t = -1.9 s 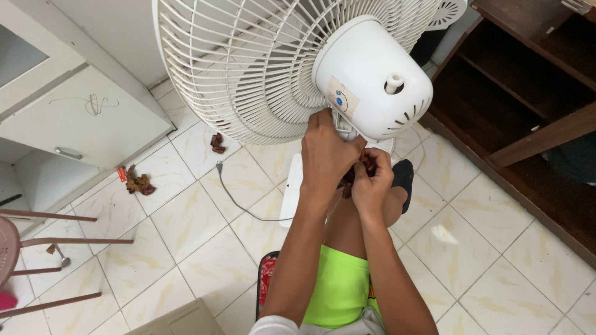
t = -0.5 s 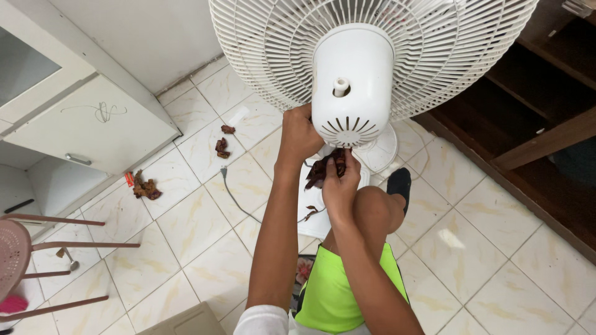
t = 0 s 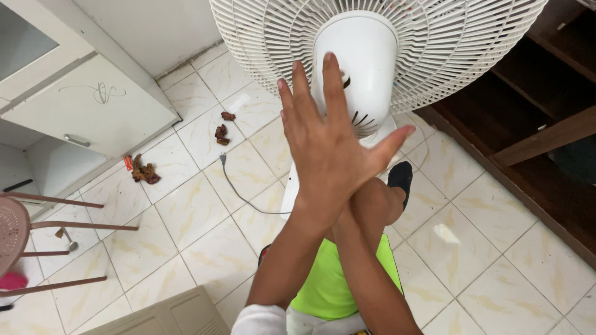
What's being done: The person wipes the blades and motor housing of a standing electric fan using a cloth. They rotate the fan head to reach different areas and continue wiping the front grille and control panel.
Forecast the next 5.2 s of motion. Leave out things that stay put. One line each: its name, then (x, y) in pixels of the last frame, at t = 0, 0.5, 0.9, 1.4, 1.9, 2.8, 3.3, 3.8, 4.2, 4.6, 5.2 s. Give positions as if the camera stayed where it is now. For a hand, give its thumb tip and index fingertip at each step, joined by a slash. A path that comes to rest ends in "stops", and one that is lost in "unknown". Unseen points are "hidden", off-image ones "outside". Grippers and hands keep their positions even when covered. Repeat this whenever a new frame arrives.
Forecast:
white standing fan: (355, 54) (349, 61) (345, 59) (344, 53) (347, 63) (355, 55) (340, 59) (342, 61) (335, 73) (354, 67) (371, 66)
dark reddish-brown cloth: hidden hidden hidden (326, 141) (339, 154) (473, 117) (463, 167) (461, 141) (422, 191) (334, 166) (342, 139)
left hand: (399, 129)/(329, 63) (364, 123)/(320, 53) (337, 121)/(312, 50) (352, 139)/(309, 89) (345, 118)/(328, 100) (349, 116)/(322, 97) (341, 113)/(331, 103) (348, 129)/(329, 109) (324, 131)/(294, 100) (325, 128)/(316, 97) (330, 129)/(328, 97)
right hand: (319, 161)/(334, 146) (308, 132)/(344, 120) (306, 134)/(328, 117) (310, 132)/(330, 109) (324, 150)/(338, 129) (470, 84)/(497, 68) (449, 140)/(494, 136) (459, 111)/(510, 90) (408, 182)/(453, 181) (343, 158)/(353, 150) (335, 135)/(353, 130)

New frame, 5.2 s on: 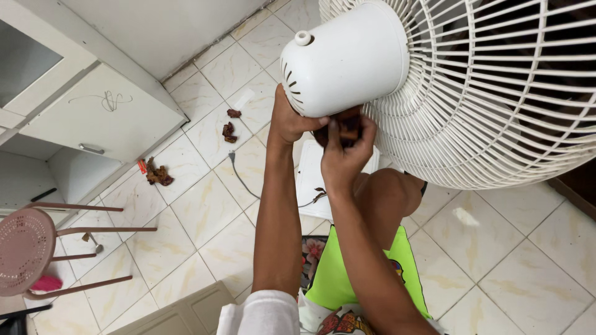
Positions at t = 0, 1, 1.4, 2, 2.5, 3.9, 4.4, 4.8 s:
white standing fan: (365, 52) (364, 48) (360, 44) stops
dark reddish-brown cloth: (341, 128) (324, 131) (331, 125) (313, 135) (320, 133) (320, 129) (321, 128) (336, 138)
left hand: (327, 119)/(324, 87) (328, 114)/(325, 92) (325, 108)/(322, 89) (324, 105)/(320, 87) (323, 106)/(321, 87) (328, 109)/(323, 90) stops
right hand: (333, 126)/(351, 120) (326, 121)/(332, 112) (335, 134)/(334, 110) (324, 130)/(319, 110) (328, 141)/(327, 119) (328, 136)/(329, 114) (326, 130)/(324, 108) (336, 144)/(336, 124)

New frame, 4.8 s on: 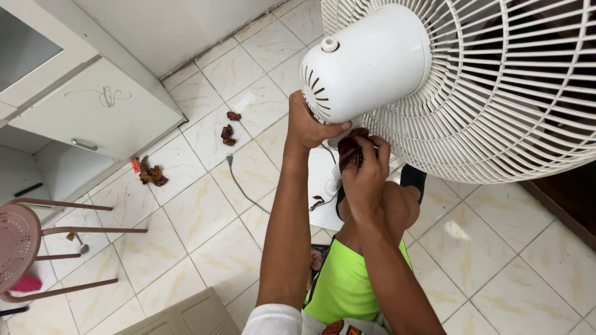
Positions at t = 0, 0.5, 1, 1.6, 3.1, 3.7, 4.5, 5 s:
dark reddish-brown cloth: (352, 148) (360, 137) (353, 131) (353, 139) (339, 150) (332, 155) (342, 150) (333, 162)
left hand: (350, 121)/(343, 101) (348, 122)/(341, 101) (347, 123)/(336, 96) (347, 126)/(319, 93) (355, 121)/(347, 102) (358, 121)/(349, 103) (355, 121)/(346, 104) (359, 124)/(351, 106)
right hand: (351, 154)/(353, 134) (355, 152)/(362, 126) (352, 147)/(357, 119) (358, 155)/(363, 126) (341, 139)/(346, 140) (335, 139)/(342, 135) (344, 138)/(349, 141) (336, 146)/(343, 144)

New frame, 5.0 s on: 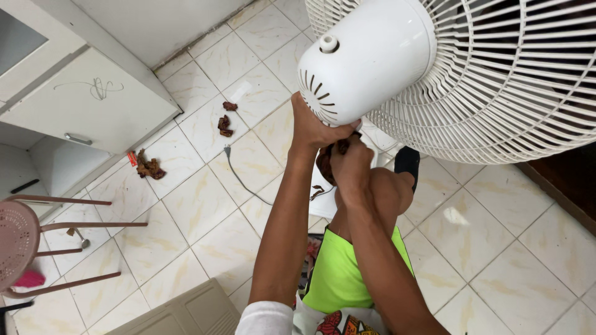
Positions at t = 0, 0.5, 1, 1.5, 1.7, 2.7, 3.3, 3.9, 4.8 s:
white standing fan: (386, 50) (382, 46) (372, 48) (373, 67) (373, 67) (373, 67) (377, 51) (380, 51) (369, 43)
dark reddish-brown cloth: (332, 156) (341, 149) (357, 136) (353, 152) (343, 166) (364, 134) (347, 131) (333, 128) (345, 134)
left hand: (358, 118)/(349, 98) (356, 115)/(347, 96) (352, 116)/(343, 96) (337, 154)/(313, 128) (343, 164)/(322, 143) (324, 143)/(318, 127) (325, 118)/(324, 104) (328, 97)/(324, 86) (319, 100)/(317, 82)
right hand: (335, 139)/(341, 137) (347, 136)/(352, 132) (361, 134)/(366, 126) (355, 149)/(362, 143) (351, 160)/(350, 149) (343, 134)/(369, 115) (332, 133)/(349, 115) (341, 129)/(347, 116) (352, 136)/(354, 129)

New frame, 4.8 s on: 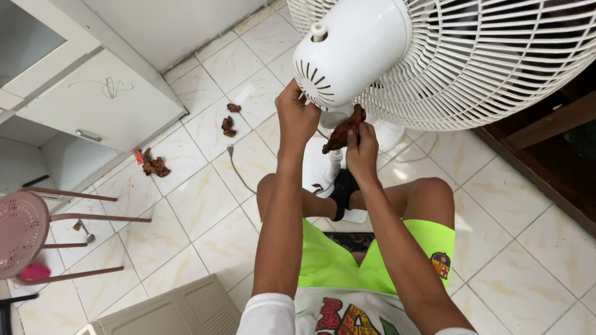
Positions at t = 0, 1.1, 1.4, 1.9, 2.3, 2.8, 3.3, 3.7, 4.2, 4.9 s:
white standing fan: (367, 39) (373, 42) (379, 42) (386, 48) (373, 46) (374, 47) (373, 47) (373, 45) (382, 53) (366, 58)
dark reddish-brown cloth: (345, 130) hidden hidden hidden (375, 147) (380, 155) (384, 145) (399, 142) (370, 114) (354, 140)
left hand: (321, 95)/(320, 78) (361, 111)/(328, 88) (343, 110)/(340, 85) (329, 131)/(331, 114) (359, 139)/(342, 104) (364, 132)/(341, 101) (342, 164)/(322, 139) (337, 161)/(321, 139) (337, 170)/(325, 152) (326, 171)/(320, 164)
right hand: (351, 132)/(353, 126) (333, 120)/(354, 98) (331, 115)/(363, 97) (338, 118)/(358, 100) (351, 124)/(363, 83) (350, 121)/(372, 97) (353, 121)/(367, 93) (397, 136)/(427, 106) (355, 124)/(357, 113) (351, 150)/(346, 136)

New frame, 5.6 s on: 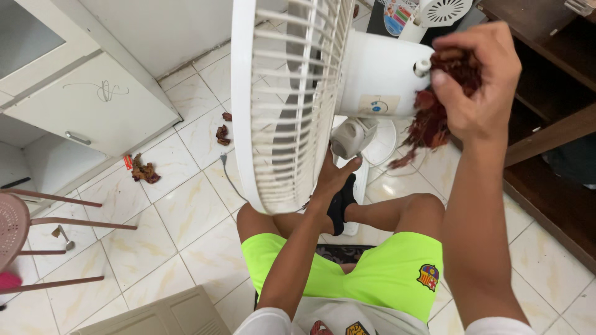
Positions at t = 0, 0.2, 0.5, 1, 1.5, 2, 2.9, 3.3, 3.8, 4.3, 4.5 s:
white standing fan: (361, 74) (362, 71) (371, 82) (360, 88) (364, 93) (370, 74) (383, 76) (388, 79) (385, 76) (389, 82) (393, 72)
dark reddish-brown cloth: (442, 98) (447, 81) (455, 95) (425, 118) (421, 119) (382, 145) (372, 159) hidden hidden hidden hidden
left hand: (360, 160)/(336, 133) (359, 155)/(341, 126) (363, 163)/(343, 132) (371, 158)/(346, 135) (375, 166)/(346, 141) (367, 172)/(346, 144) (346, 171)/(333, 146) (354, 165)/(342, 141) (354, 161)/(345, 139) stops
right hand: (437, 72)/(443, 46) (403, 86)/(403, 16) (417, 99)/(383, 41) (389, 75)/(398, 55) (401, 64)/(406, 55) (371, 154)/(388, 139) (356, 157)/(360, 141) (345, 154)/(352, 146) (353, 160)/(355, 160) (359, 159)/(364, 159) (347, 144)/(357, 146)

